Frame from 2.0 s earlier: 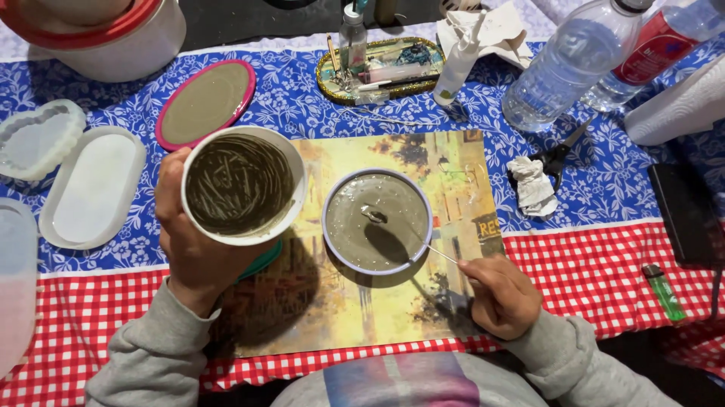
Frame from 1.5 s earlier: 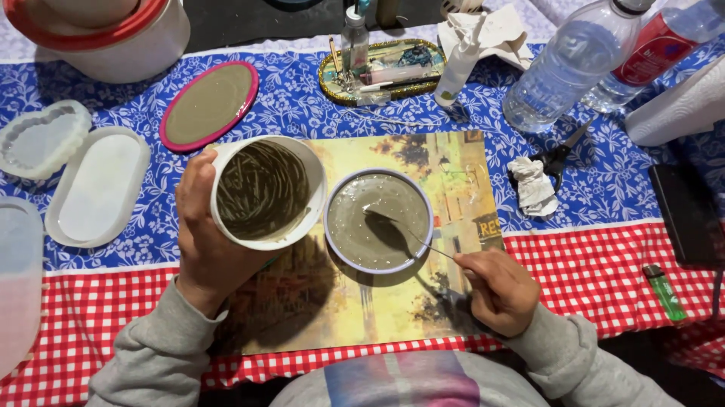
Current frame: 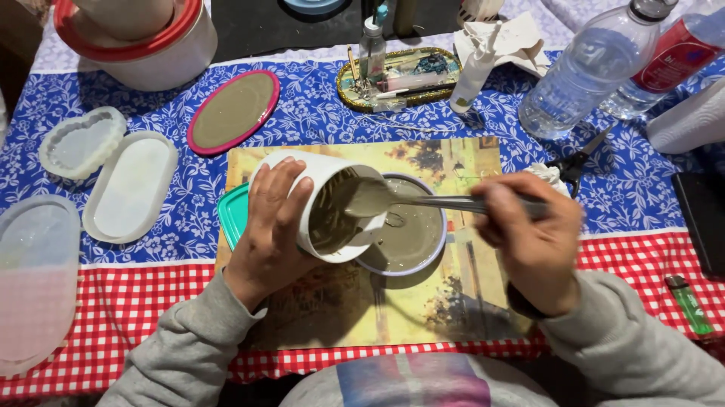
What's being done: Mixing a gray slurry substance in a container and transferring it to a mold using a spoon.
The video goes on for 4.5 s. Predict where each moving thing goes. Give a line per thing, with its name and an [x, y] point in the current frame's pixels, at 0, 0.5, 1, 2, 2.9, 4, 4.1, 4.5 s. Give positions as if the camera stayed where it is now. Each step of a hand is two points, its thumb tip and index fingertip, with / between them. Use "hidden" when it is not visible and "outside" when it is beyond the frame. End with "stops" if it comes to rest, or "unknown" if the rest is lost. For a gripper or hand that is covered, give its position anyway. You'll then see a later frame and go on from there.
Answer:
white mixing cup: [322, 206] [299, 152] stops
metal spoon: [442, 202] [277, 133] stops
left hand: [344, 240]/[307, 183] [333, 189]/[253, 117] [303, 217]/[267, 196] [327, 221]/[349, 261] [327, 224]/[346, 264] stops
right hand: [497, 192]/[479, 194] [461, 147]/[449, 155] [441, 190]/[436, 201] [444, 208]/[449, 218] [445, 212]/[450, 224] [447, 215]/[452, 222] stops

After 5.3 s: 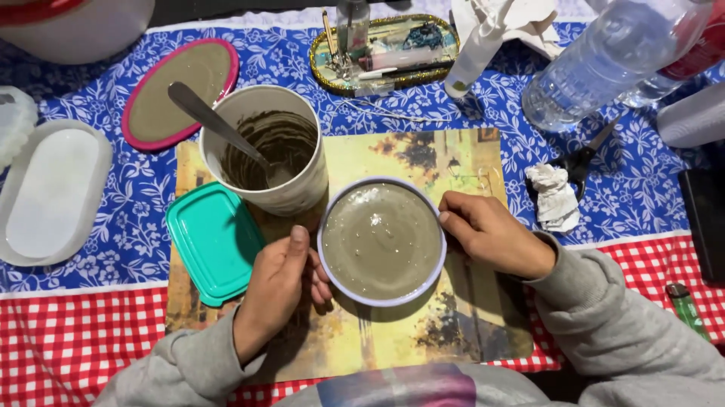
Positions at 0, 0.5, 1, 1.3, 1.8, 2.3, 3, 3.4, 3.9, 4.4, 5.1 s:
right hand: [440, 216]/[444, 225] [439, 214]/[443, 221] [439, 212]/[443, 216] [439, 214]/[443, 220] [439, 221]/[444, 229] [438, 199]/[434, 209] [442, 203]/[442, 227] [438, 211]/[442, 234] [439, 215]/[447, 238] stops

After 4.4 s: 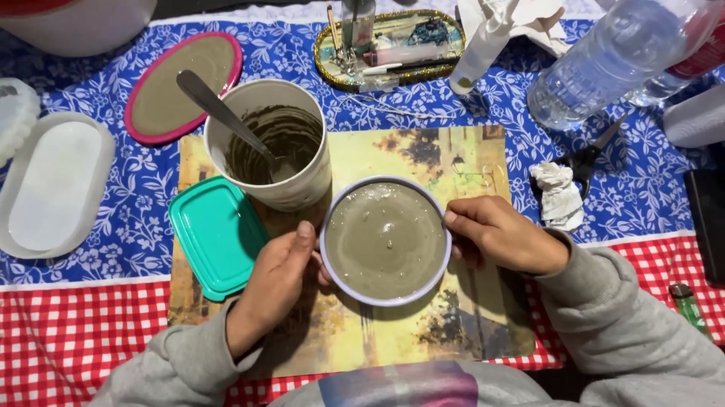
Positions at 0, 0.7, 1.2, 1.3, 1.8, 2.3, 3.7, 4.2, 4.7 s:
metal spoon: [236, 124] [236, 124] [236, 124] [236, 124] [236, 124] [236, 124] [236, 124] [236, 124] [257, 152]
left hand: [305, 224]/[330, 262] [303, 224]/[328, 260] [308, 227]/[330, 265] [305, 223]/[327, 260] [307, 223]/[328, 263] [306, 224]/[329, 263] [305, 223]/[326, 261] [315, 235]/[303, 248] [299, 230]/[301, 237]
right hand: [445, 217]/[453, 242] [443, 220]/[450, 243] [441, 215]/[448, 240] [443, 217]/[450, 243] [441, 215]/[446, 238] [439, 215]/[449, 240] [441, 215]/[449, 239] [306, 114]/[322, 63] [233, 142]/[228, 112]

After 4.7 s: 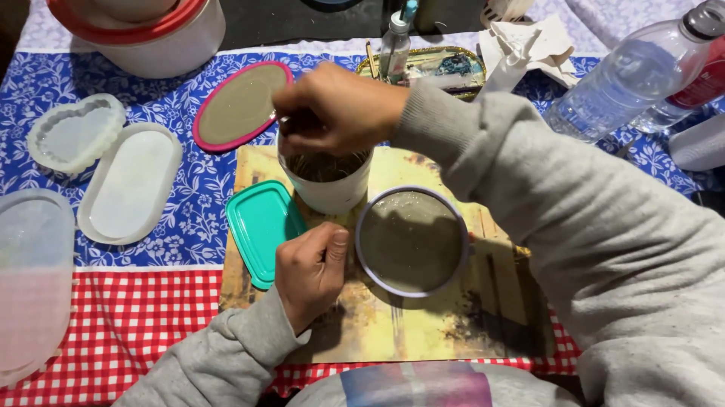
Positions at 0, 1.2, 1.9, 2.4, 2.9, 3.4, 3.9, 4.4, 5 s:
metal spoon: [312, 158] [466, 218] [464, 206] [473, 199] [477, 206] [472, 212] [468, 218] [472, 206] [473, 214]
left hand: [344, 229]/[342, 236] [334, 213]/[336, 236] stops
right hand: [292, 149]/[291, 124] [512, 182]/[496, 192] [515, 172]/[499, 183] [524, 167]/[506, 176] [526, 173]/[512, 183] [522, 176]/[507, 185] [513, 179]/[499, 190] [519, 174]/[504, 182] [518, 172]/[503, 185]

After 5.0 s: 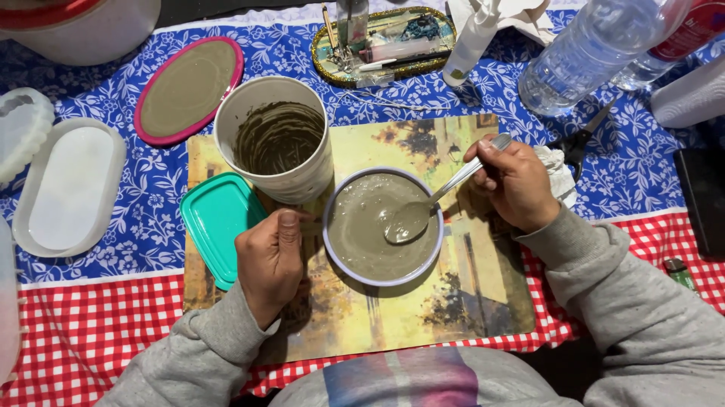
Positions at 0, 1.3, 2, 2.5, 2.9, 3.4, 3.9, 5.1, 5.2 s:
metal spoon: [444, 191] [493, 144] [300, 111] [303, 102] stops
left hand: [291, 209]/[306, 218] [293, 209]/[307, 218] [298, 213]/[310, 221] [316, 220]/[334, 250] [314, 218]/[334, 246] [312, 218]/[334, 251] stops
right hand: [485, 142]/[471, 157] [560, 85]/[535, 105] [288, 75]/[297, 79] [441, 186]/[430, 201] [450, 186]/[437, 206] [449, 186]/[435, 206] [451, 187]/[435, 205] [444, 191]/[430, 205] [444, 191]/[430, 206]

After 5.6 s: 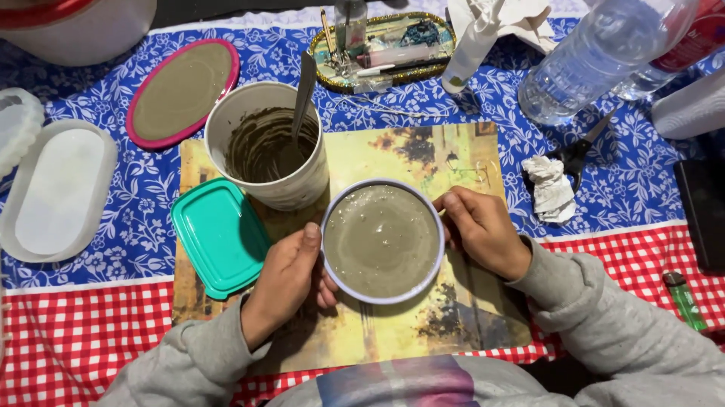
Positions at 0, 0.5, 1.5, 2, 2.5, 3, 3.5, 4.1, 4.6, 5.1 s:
round lavender mold: [382, 241] [382, 239] [382, 240] [380, 239] [381, 241] [382, 240] [382, 237] [384, 242] [396, 242] [432, 210]
left hand: [309, 225]/[334, 259] [309, 226]/[332, 259] [307, 224]/[331, 257] [309, 225]/[333, 261] [309, 224]/[332, 268] [306, 235]/[310, 246] [318, 236]/[333, 247] [324, 241]/[337, 249] [321, 241]/[333, 241] [326, 208]/[377, 200]
right hand: [448, 197]/[432, 213] [444, 199]/[431, 213] [449, 196]/[432, 212] [443, 199]/[430, 216] [444, 198]/[429, 211] [445, 205]/[440, 208] [435, 210]/[430, 214] [439, 214]/[438, 221] [462, 212]/[459, 215] [525, 163]/[517, 170]

